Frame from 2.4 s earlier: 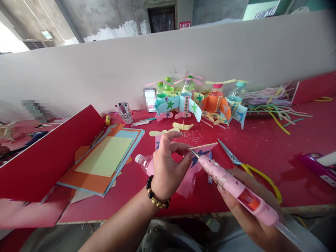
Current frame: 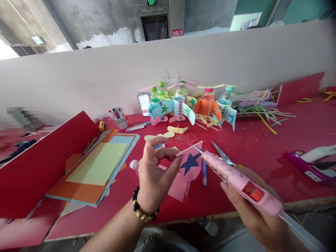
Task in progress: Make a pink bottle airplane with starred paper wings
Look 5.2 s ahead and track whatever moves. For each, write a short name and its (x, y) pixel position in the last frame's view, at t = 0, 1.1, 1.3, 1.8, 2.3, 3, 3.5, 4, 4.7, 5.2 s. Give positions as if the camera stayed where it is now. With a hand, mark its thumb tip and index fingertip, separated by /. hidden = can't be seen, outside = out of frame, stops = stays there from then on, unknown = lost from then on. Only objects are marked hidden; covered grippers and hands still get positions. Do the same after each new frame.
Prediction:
pink hot glue gun: (243, 185) (245, 181) (246, 180) (239, 186) (238, 188) (229, 193) (241, 180) (236, 159) (233, 144) (234, 151)
pink paper wing with blue star: (190, 162) (188, 164) (189, 164) (192, 164) (194, 165) (197, 162) (193, 164) (190, 163) (166, 159) (155, 160)
left hand: (179, 156)/(167, 143) (177, 158)/(163, 144) (177, 159)/(162, 144) (181, 157)/(168, 144) (183, 156)/(171, 144) (186, 158)/(173, 143) (182, 156)/(167, 143) (178, 155)/(162, 142) (149, 143)/(145, 138) (134, 147)/(133, 141)
right hand: (226, 188)/(224, 173) (229, 185)/(228, 172) (229, 184)/(228, 169) (227, 191)/(223, 176) (228, 192)/(224, 179) (226, 196)/(217, 183) (230, 185)/(224, 173) unknown

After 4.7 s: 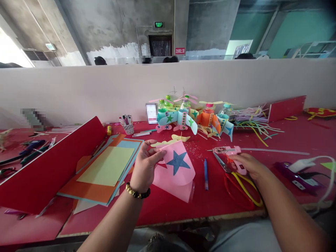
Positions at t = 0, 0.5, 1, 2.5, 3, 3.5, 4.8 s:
pink hot glue gun: (231, 153) (232, 160) stops
pink paper wing with blue star: (177, 162) (168, 162) (181, 161) (185, 157) (178, 158) (175, 160) (174, 163)
plastic bottle wrapped in pink paper: (169, 181) (169, 181) (174, 180) (180, 192) (181, 186) stops
left hand: (164, 148)/(159, 143) (150, 150)/(149, 145) (157, 155)/(158, 152) (159, 179)/(166, 167) (164, 179)/(165, 158) (164, 179)/(166, 163) (165, 178)/(165, 156)
right hand: (226, 156)/(233, 164) (230, 156)/(241, 163) (168, 190)/(173, 171) (184, 163)/(182, 158) (180, 162)/(182, 161) (181, 163)/(181, 164) (179, 164)/(180, 166)

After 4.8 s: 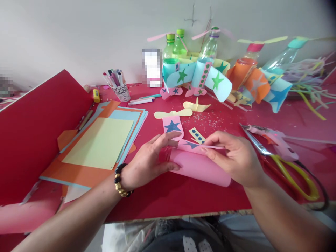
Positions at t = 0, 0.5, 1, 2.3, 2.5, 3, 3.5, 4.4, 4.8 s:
pink paper wing with blue star: (195, 146) (197, 139) (197, 140) (198, 138) (198, 138) (197, 139) (195, 139) (196, 135) (194, 131)
plastic bottle wrapped in pink paper: (193, 165) (194, 165) (193, 166) (194, 166) (194, 166) (194, 166) (193, 167) (194, 164) (194, 156)
left hand: (180, 167)/(181, 136) (181, 167)/(180, 134) (180, 167)/(180, 138) (181, 167)/(178, 136) (181, 167)/(179, 133) (180, 166)/(180, 133) (180, 164)/(178, 131) (180, 162)/(176, 131) (179, 155)/(174, 129)
right hand: (204, 148)/(206, 151) (203, 147)/(196, 138) (203, 147)/(195, 140) (203, 147)/(193, 137) (203, 146)/(193, 137) (203, 147)/(193, 134) (203, 147)/(193, 141) (208, 141)/(205, 144) (212, 136)/(212, 136)

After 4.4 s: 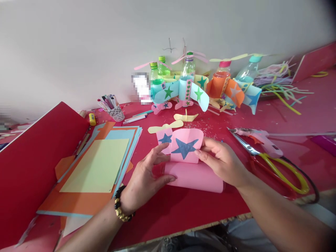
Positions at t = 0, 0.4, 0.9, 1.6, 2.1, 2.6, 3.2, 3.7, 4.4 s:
pink paper wing with blue star: (185, 147) (184, 143) (183, 140) (180, 145) (180, 146) (179, 146) (180, 151) (179, 152) (179, 141)
plastic bottle wrapped in pink paper: (187, 175) (186, 167) (186, 168) (185, 170) (185, 170) (185, 170) (184, 171) (185, 171) (188, 166)
left hand: (175, 175)/(167, 145) (173, 167)/(165, 144) (173, 171)/(167, 153) (173, 176)/(175, 155) (174, 176)/(176, 154) (173, 176)/(176, 154) (172, 176)/(176, 154) (173, 176)/(176, 153) (162, 161)/(163, 149)
right hand: (196, 151)/(195, 153) (200, 146)/(201, 145) (199, 152)/(194, 150) (196, 159)/(188, 154) (196, 159)/(189, 153) (196, 157)/(190, 151) (195, 159)/(189, 152) (195, 160)/(190, 152) (216, 151)/(212, 147)

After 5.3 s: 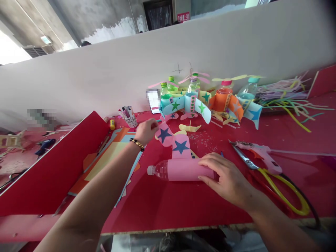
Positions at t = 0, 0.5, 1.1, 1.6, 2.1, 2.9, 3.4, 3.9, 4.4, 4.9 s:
pink hot glue gun: (262, 155) (262, 155) (262, 155) (262, 155) (262, 155) (260, 154) (278, 148) (250, 184) (193, 173) (194, 174)
pink paper wing with blue star: (164, 134) (179, 185) (178, 181) (179, 183) (175, 182) (171, 175) (170, 169) (172, 169) (171, 169) (170, 171)
plastic bottle wrapped in pink paper: (184, 170) (191, 165) (189, 164) (182, 172) stops
left hand: (162, 125)/(160, 122) (179, 169)/(178, 169) (179, 163)/(180, 165) (179, 165)/(178, 166) (178, 167)/(176, 166) (168, 159)/(169, 162) (164, 155)/(166, 158) stops
right hand: (202, 172)/(199, 167) (200, 172)/(195, 163) (196, 173)/(188, 164) (187, 168)/(184, 168) (186, 168)/(188, 171) (264, 158)/(268, 164) (271, 166)/(273, 162) (226, 188)/(219, 182) (183, 181)/(181, 179) (184, 180)/(182, 177)

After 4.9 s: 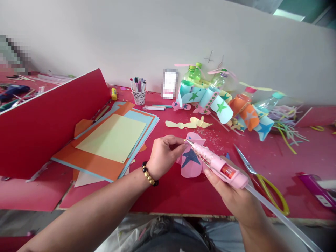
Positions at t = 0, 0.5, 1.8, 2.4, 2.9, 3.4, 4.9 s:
pink hot glue gun: (221, 167) (221, 167) (238, 167) (243, 167) (238, 168) (238, 168) hidden
pink paper wing with blue star: (191, 159) (191, 158) (196, 158) (197, 159) (198, 159) (198, 160) (199, 168)
left hand: (189, 143)/(186, 146) (189, 144)/(187, 146) (191, 146)/(187, 149) (190, 146)/(188, 149) (191, 146)/(188, 150) (192, 147)/(189, 150) (194, 151)/(192, 155)
right hand: (209, 171)/(208, 167) (209, 172)/(207, 170) (225, 170)/(228, 177) (232, 170)/(230, 172) (227, 170)/(224, 172) (226, 172)/(226, 176) unknown

